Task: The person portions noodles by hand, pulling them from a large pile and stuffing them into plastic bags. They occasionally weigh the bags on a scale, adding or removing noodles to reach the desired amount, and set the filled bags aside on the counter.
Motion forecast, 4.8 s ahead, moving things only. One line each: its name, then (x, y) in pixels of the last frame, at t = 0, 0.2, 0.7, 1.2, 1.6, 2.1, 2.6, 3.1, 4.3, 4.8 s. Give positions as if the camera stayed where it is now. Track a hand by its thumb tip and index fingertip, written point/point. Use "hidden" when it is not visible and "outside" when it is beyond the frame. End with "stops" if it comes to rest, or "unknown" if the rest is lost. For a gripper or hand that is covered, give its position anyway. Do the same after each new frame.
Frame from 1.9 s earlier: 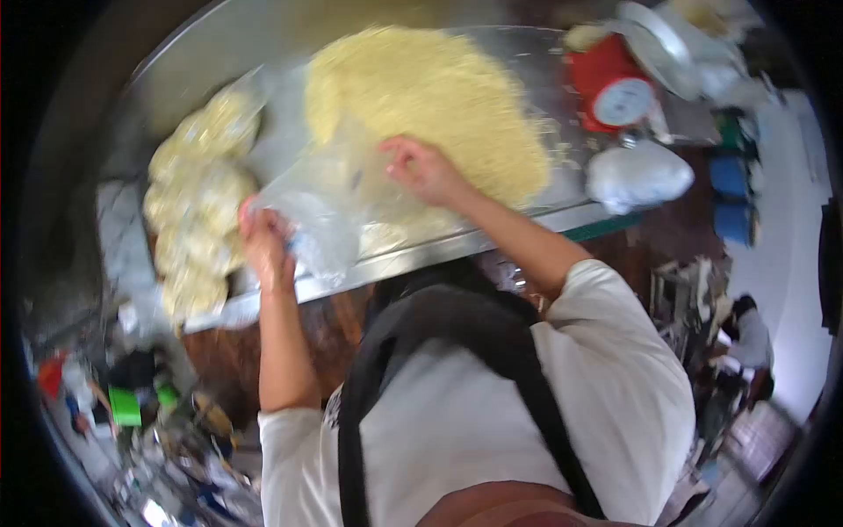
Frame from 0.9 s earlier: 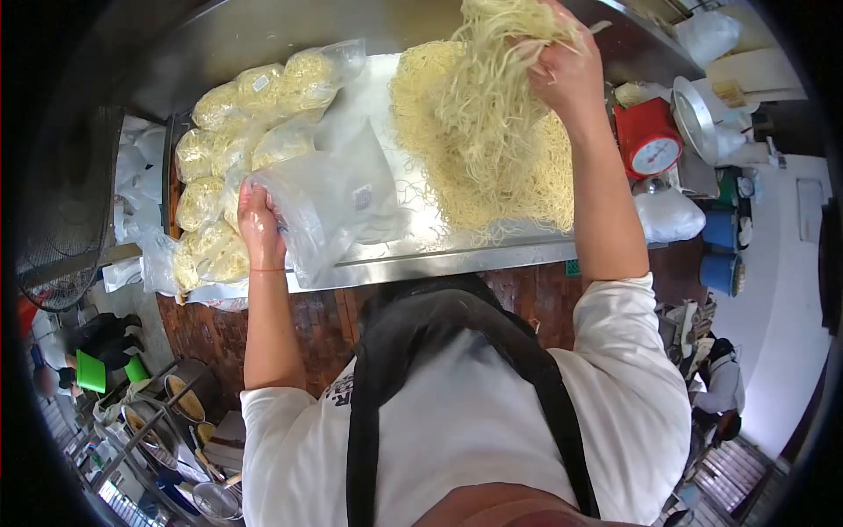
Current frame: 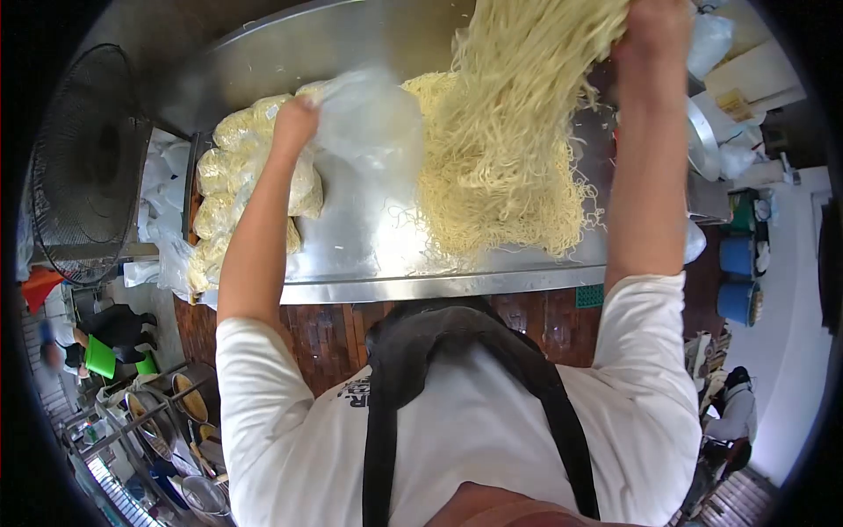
clear plastic bag: (366, 132) (389, 76) (367, 100) (396, 141) (368, 195) (385, 206) (368, 221) (359, 218) (373, 209) (371, 212)
handful of yellow noodles: (527, 66) (535, 49) (422, 152) (395, 139) hidden hidden hidden hidden hidden hidden
left hand: (319, 104)/(309, 107) (355, 50)/(336, 61) (359, 164)/(362, 156) (401, 203)/(392, 174) (370, 219)/(367, 222) (399, 235)/(379, 205) (373, 206)/(375, 188) (365, 210)/(366, 191) (345, 186)/(349, 188) (330, 190)/(336, 192)
right hand: outside outside (410, 148)/(400, 122) (381, 155)/(369, 128) (402, 213)/(384, 197) (429, 214)/(416, 199) (427, 194)/(411, 169) (551, 138)/(549, 125) (402, 209)/(389, 187) (408, 207)/(385, 191)

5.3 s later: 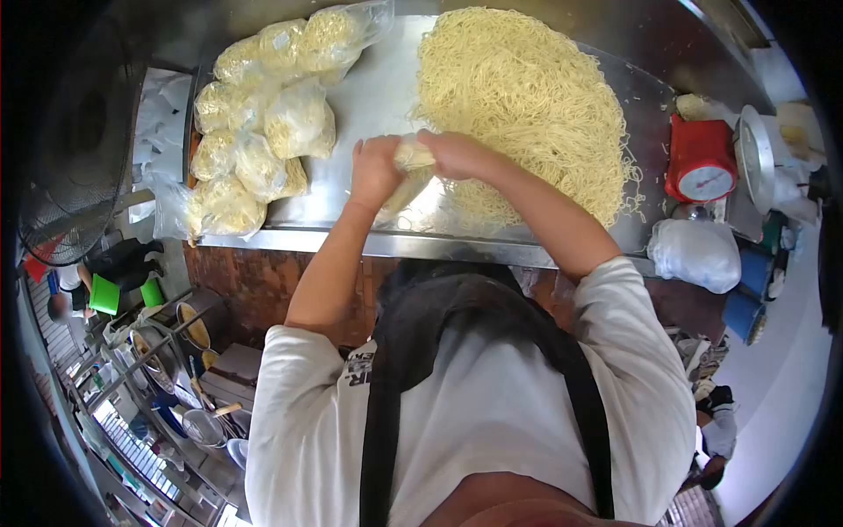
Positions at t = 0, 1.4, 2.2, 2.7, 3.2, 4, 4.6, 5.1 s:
clear plastic bag: (408, 178) (382, 176) (401, 174) (393, 168) (423, 205) (786, 217) (785, 218) (781, 205)
left hand: (406, 165)/(401, 141) (350, 158)/(363, 163) (437, 180)/(435, 169) (369, 181)/(368, 172) (374, 192)/(373, 193) (799, 178)/(791, 171) unknown
right hand: (434, 164)/(418, 145) (397, 172)/(390, 161) (453, 165)/(459, 162) (551, 108)/(554, 82) (480, 189)/(472, 183) (769, 317)/(774, 308) (721, 341)/(724, 333) (714, 332)/(717, 324)

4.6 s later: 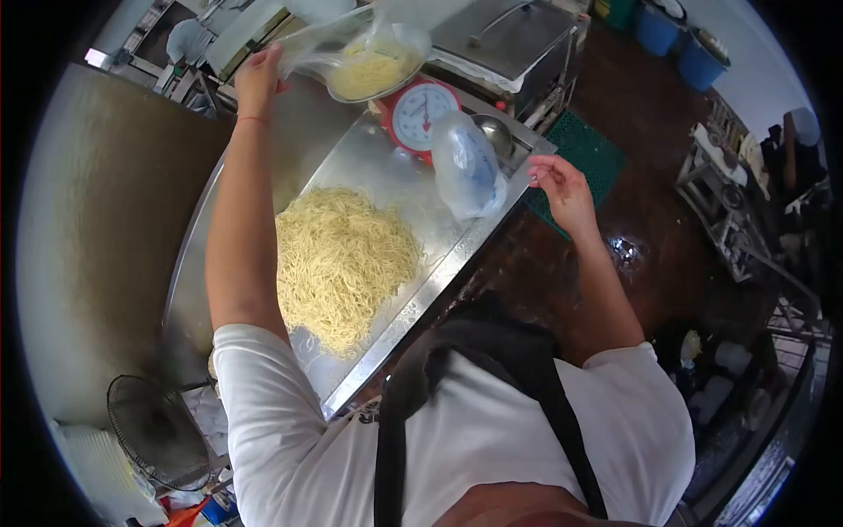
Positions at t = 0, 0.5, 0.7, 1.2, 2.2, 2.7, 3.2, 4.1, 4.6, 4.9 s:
clear plastic bag: (362, 63) (367, 61) (367, 61) (299, 178) (336, 359) (327, 348) (331, 354) (308, 369) (190, 369) (219, 357)
small clump of noodle strands: hidden hidden hidden hidden (299, 363) (235, 366) (214, 283) hidden hidden hidden
left hand: (280, 42)/(282, 52) (308, 41)/(298, 46) (330, 29)/(333, 33) (201, 183)/(215, 189) (284, 375)/(284, 372) (273, 372)/(276, 372) (273, 373)/(282, 376) (252, 390)/(260, 391) (155, 396)/(154, 391) (191, 369)/(193, 369)
right hand: (541, 171)/(532, 162) (519, 184)/(510, 176) (472, 189)/(463, 180) (288, 190)/(281, 183) (299, 366)/(297, 361) (225, 354)/(226, 358) (143, 260)/(146, 253) (184, 257)/(186, 259) (315, 266)/(310, 252) (454, 165)/(481, 145)

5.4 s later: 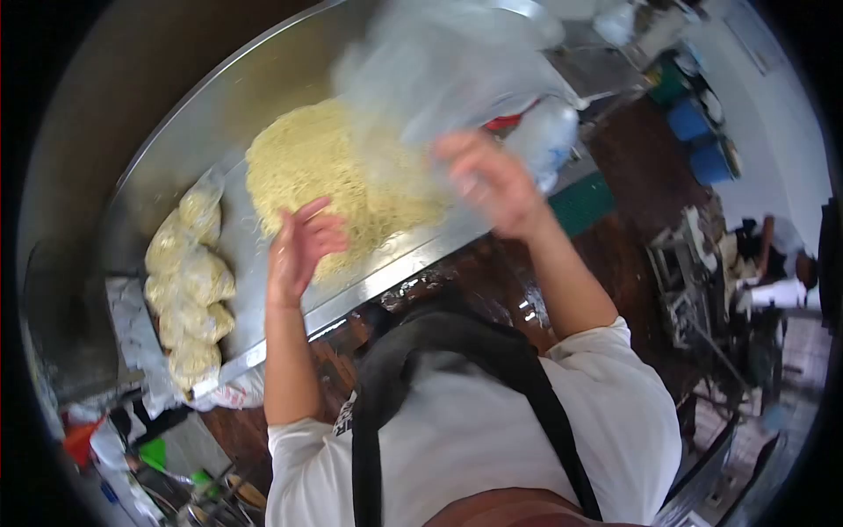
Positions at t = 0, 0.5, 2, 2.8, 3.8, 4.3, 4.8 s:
clear plastic bag: (441, 79) (260, 237) (177, 172) (243, 230) (247, 236) stops
handful of yellow noodles: hidden hidden (151, 111) (257, 234) hidden hidden hidden
left hand: (280, 209)/(329, 202) (236, 236)/(237, 226) (147, 181)/(149, 187) (238, 249)/(241, 247) (236, 254)/(240, 254) stops
right hand: (456, 186)/(458, 177) (325, 290)/(312, 287) unknown

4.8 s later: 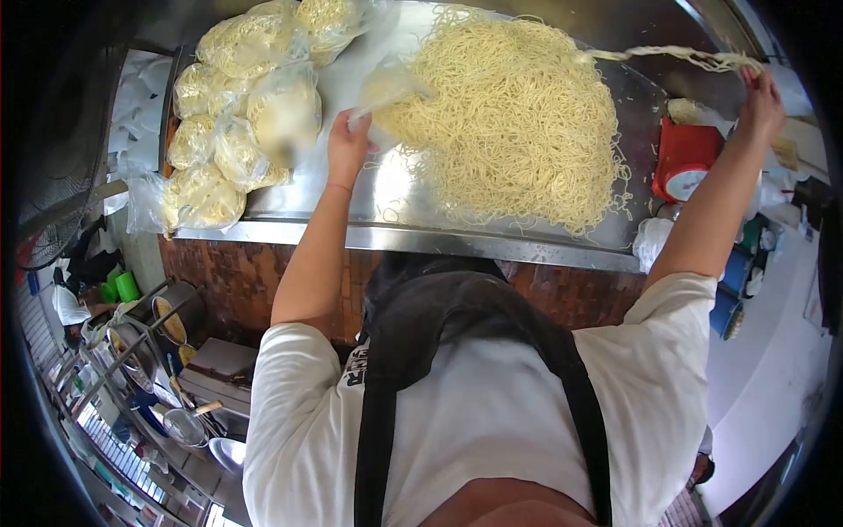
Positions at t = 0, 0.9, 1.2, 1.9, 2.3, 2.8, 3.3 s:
clear plastic bag: (393, 100) (379, 94) (373, 92) (389, 93) (395, 142) (367, 136) (357, 128)
left hand: (368, 117)/(364, 115) (420, 119)/(419, 120) (385, 120)/(382, 125) (432, 105)/(436, 78) (395, 108)/(395, 83) (367, 133)/(377, 102) (393, 118)/(388, 121)
right hand: (759, 68)/(757, 64) (390, 96)/(392, 91) (435, 95)/(416, 78) (482, 103)/(462, 79) (488, 65)/(482, 44) (586, 44)/(589, 35) (394, 124)/(399, 119)

